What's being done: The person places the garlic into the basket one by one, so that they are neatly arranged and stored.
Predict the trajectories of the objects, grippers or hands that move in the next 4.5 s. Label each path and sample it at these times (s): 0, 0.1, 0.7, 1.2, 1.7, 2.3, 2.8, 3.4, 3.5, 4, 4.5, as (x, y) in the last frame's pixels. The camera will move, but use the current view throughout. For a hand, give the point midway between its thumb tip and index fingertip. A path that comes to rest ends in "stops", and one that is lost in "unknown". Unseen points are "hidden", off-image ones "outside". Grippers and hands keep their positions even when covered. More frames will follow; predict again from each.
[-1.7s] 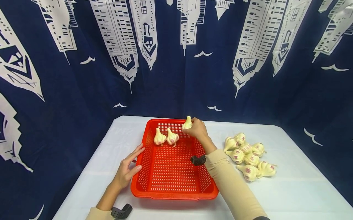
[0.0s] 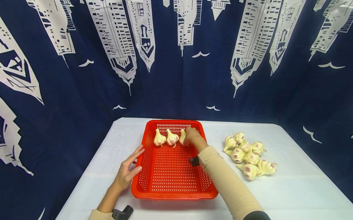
right hand: (189, 141) (189, 140) (190, 139) (189, 134) (197, 127) (220, 130) (233, 136) (240, 148) (241, 149) (241, 153) (239, 155)

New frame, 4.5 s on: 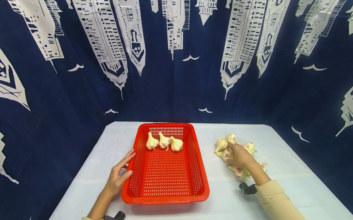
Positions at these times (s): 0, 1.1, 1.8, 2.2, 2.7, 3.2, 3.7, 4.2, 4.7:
white garlic bulb: (227, 155) (224, 151) (223, 148) (221, 145) (218, 142) (215, 138) (212, 134) (207, 131) (203, 127)
right hand: (230, 156) (229, 151) (226, 148) (224, 147) (221, 143) (217, 140) (215, 135) (211, 132) (206, 129)

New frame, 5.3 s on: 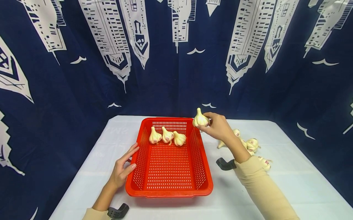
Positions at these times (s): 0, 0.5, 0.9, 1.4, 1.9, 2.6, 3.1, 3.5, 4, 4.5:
white garlic bulb: (201, 120) (194, 120) (187, 121) (179, 121) (171, 122) (158, 123) (155, 135) (154, 142) (154, 145) (154, 146)
right hand: (205, 121) (198, 121) (192, 122) (183, 123) (174, 123) (161, 126) (160, 137) (159, 144) (160, 147) (159, 148)

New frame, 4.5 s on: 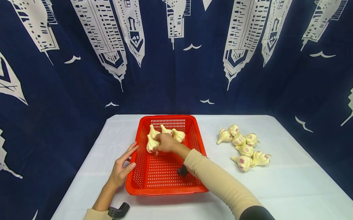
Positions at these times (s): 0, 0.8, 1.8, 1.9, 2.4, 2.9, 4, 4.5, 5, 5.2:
right hand: (157, 146) (158, 140) (165, 127) (166, 127) (177, 128) (193, 131) (226, 141) (234, 145) (243, 152) (244, 156)

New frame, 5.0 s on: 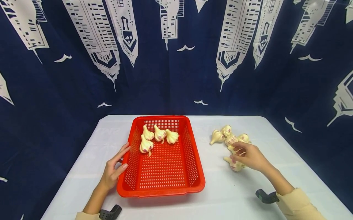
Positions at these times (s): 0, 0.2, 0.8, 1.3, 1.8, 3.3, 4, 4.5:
white garlic bulb: (236, 164) (236, 164) (235, 161) (235, 161) (235, 161) (213, 138) (201, 131) (192, 128)
right hand: (235, 152) (236, 155) (237, 161) (237, 162) (236, 161) (216, 138) (204, 132) (196, 129)

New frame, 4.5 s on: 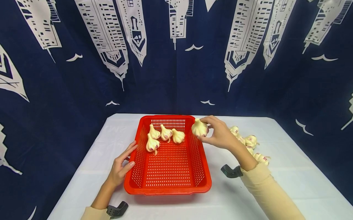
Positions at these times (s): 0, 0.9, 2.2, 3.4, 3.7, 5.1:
white garlic bulb: (200, 128) (180, 126) (159, 124) (162, 139) (164, 140) (164, 146)
right hand: (203, 130) (184, 128) (162, 126) (166, 142) (168, 142) (171, 135)

